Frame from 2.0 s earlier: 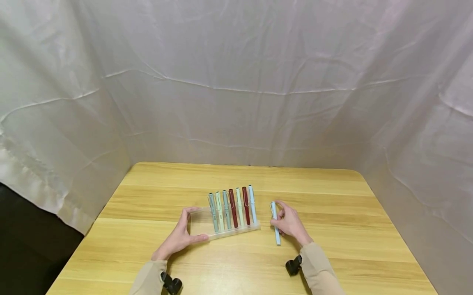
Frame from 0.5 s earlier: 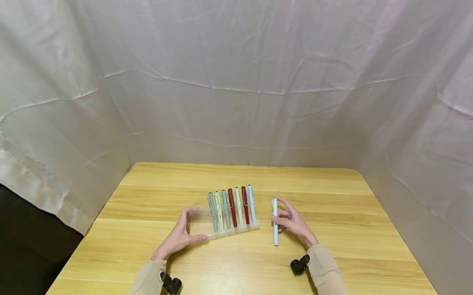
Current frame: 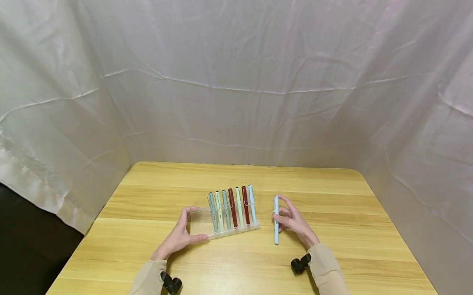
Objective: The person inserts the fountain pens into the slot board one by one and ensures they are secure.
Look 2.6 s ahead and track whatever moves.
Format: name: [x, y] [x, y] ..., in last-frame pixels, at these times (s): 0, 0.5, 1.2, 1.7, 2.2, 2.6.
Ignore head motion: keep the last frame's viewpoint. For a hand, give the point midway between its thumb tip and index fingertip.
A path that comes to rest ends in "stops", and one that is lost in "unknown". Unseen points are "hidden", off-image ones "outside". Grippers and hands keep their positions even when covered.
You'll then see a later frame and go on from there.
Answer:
light blue fountain pen: [276, 220] [276, 218] [268, 213] [262, 210] [253, 205] hidden
right hand: [276, 205] [277, 203] [271, 199] [265, 196] [256, 192] unknown

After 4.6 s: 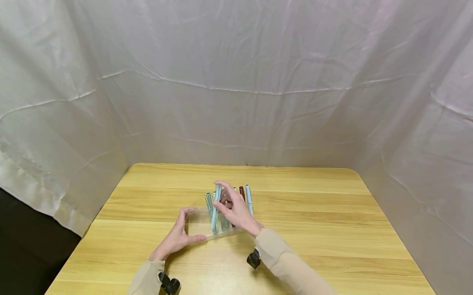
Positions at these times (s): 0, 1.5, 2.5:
light blue fountain pen: [216, 207] [205, 214] [205, 218]
right hand: [215, 193] [205, 205] [203, 209]

